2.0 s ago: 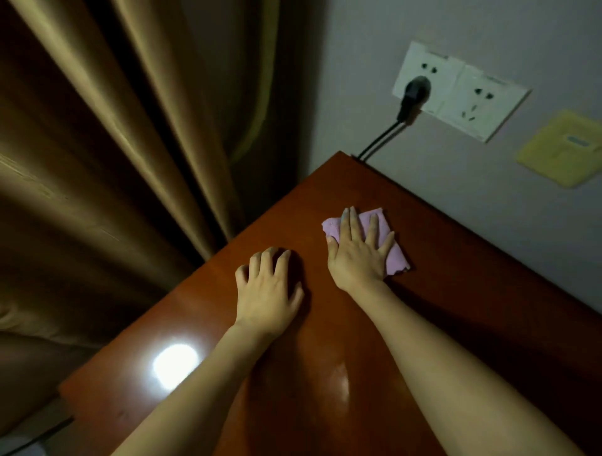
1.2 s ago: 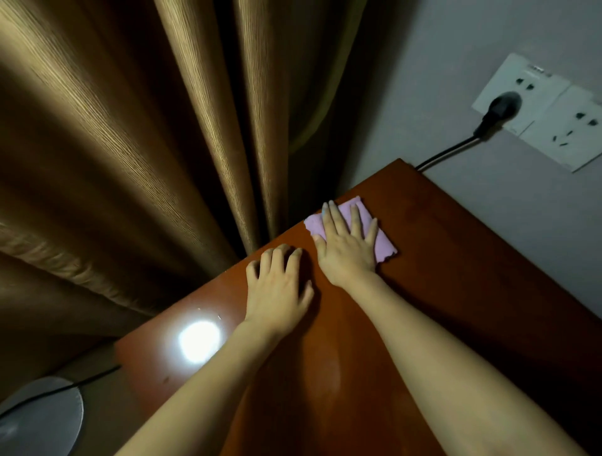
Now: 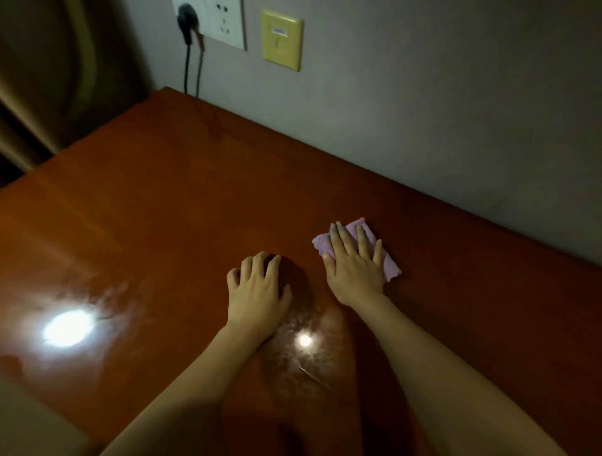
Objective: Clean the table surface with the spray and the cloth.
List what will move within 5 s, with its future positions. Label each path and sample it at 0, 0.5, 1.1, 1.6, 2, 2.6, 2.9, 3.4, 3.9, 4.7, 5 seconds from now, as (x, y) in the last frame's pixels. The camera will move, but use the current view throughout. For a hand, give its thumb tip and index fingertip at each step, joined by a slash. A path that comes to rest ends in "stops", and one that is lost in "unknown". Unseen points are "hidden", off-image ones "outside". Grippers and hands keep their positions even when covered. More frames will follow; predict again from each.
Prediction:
pink cleaning cloth: (357, 253) (507, 330) outside outside (568, 399) (342, 269) (250, 224) (123, 167) (64, 154) (166, 213) (263, 256)
left hand: (286, 286)/(274, 262) (429, 351)/(410, 315) (547, 415)/(516, 377) (542, 432)/(519, 391) (454, 370)/(430, 339) (263, 313)/(245, 286) (188, 265)/(174, 247) (60, 206)/(54, 199) (28, 197)/(23, 191) (107, 263)/(93, 248) (203, 296)/(182, 267)
right hand: (325, 249)/(335, 221) (473, 319)/(475, 288) outside outside (522, 368)/(542, 340) (305, 262)/(320, 231) (212, 222)/(226, 193) (84, 170)/(95, 142) (25, 164)/(23, 142) (127, 223)/(130, 193) (227, 263)/(229, 229)

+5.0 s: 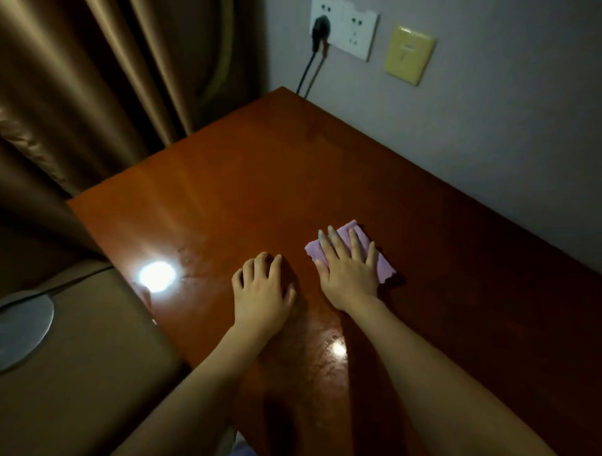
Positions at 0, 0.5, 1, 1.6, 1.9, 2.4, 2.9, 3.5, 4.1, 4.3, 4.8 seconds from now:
pink cleaning cloth: (351, 257) (526, 379) outside outside outside outside (442, 358) (263, 215) (179, 154) (170, 153) (198, 184)
left hand: (293, 278)/(278, 249) (426, 392)/(399, 359) outside/(558, 446) outside outside outside/(500, 445) (357, 379)/(347, 340) (206, 241)/(202, 217) (135, 193)/(135, 187) (134, 194)/(134, 187) (157, 225)/(155, 217)
right hand: (317, 254)/(324, 224) (493, 372)/(484, 327) outside outside outside outside (403, 329)/(426, 302) (230, 206)/(247, 182) (148, 151)/(159, 132) (140, 153)/(146, 134) (166, 186)/(174, 163)

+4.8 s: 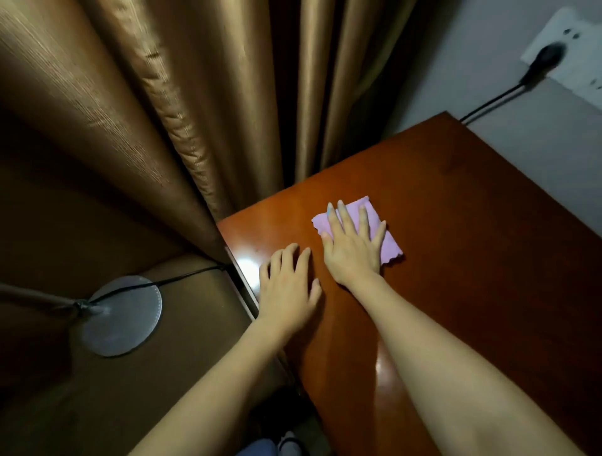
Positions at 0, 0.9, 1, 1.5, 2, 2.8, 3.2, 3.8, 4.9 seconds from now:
pink cleaning cloth: (357, 233) outside outside outside outside outside outside (476, 418) (293, 199)
left hand: (315, 280)/(303, 260) outside outside outside outside outside outside (406, 427)/(388, 387) (248, 240)/(242, 224)
right hand: (323, 229)/(332, 201) outside outside outside outside outside outside (433, 416)/(438, 362) (261, 200)/(266, 175)

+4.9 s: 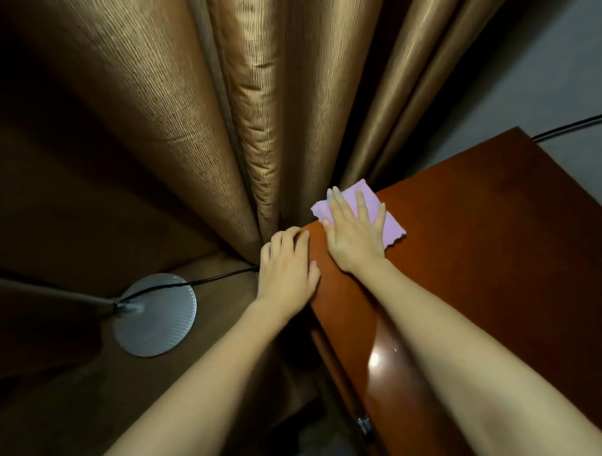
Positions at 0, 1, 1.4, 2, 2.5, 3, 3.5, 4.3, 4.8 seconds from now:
pink cleaning cloth: (359, 218) (541, 428) outside outside outside outside outside (440, 353) (355, 238)
left hand: (313, 263)/(301, 241) (433, 431)/(424, 385) outside outside outside outside outside (364, 376)/(352, 343) (300, 289)/(293, 265)
right hand: (325, 217)/(330, 188) (502, 421)/(506, 366) outside outside outside outside outside (398, 338)/(422, 302) (317, 236)/(333, 205)

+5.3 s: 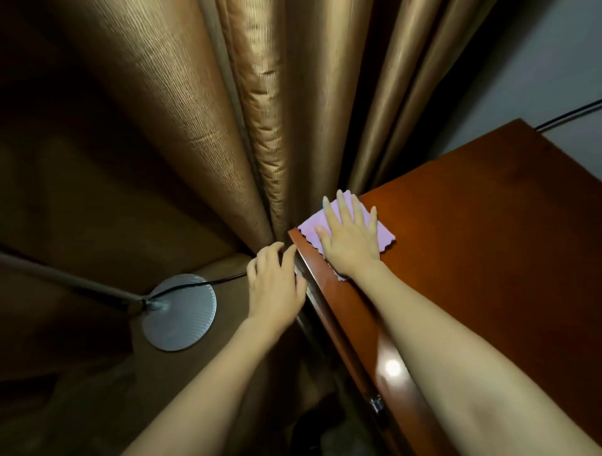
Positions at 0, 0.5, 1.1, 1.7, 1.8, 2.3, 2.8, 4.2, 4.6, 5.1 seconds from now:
pink cleaning cloth: (346, 233) (455, 331) outside outside outside hidden outside (363, 273) (334, 241) (353, 282)
left hand: (294, 281)/(289, 253) (395, 350)/(394, 316) outside outside outside outside outside (292, 304)/(289, 277) (253, 295)/(246, 268) (295, 309)/(290, 282)
right hand: (319, 223)/(328, 193) (417, 311)/(455, 279) outside outside outside unknown

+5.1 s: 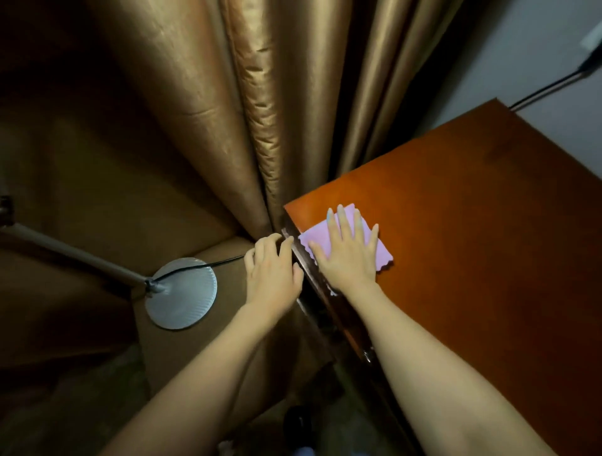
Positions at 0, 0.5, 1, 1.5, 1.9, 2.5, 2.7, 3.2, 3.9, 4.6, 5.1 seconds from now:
pink cleaning cloth: (345, 247) (471, 388) outside outside outside outside outside outside (364, 264) (325, 226) (438, 346)
left hand: (293, 273)/(288, 250) (429, 347)/(425, 310) outside outside outside outside outside (430, 384)/(428, 343) (313, 282)/(305, 261) (285, 259)/(272, 235) (385, 329)/(373, 294)
right hand: (312, 238)/(333, 206) (429, 369)/(459, 331) outside outside outside outside outside (456, 431)/(480, 394) (328, 260)/(344, 225) (297, 238)/(288, 204) (394, 341)/(411, 303)

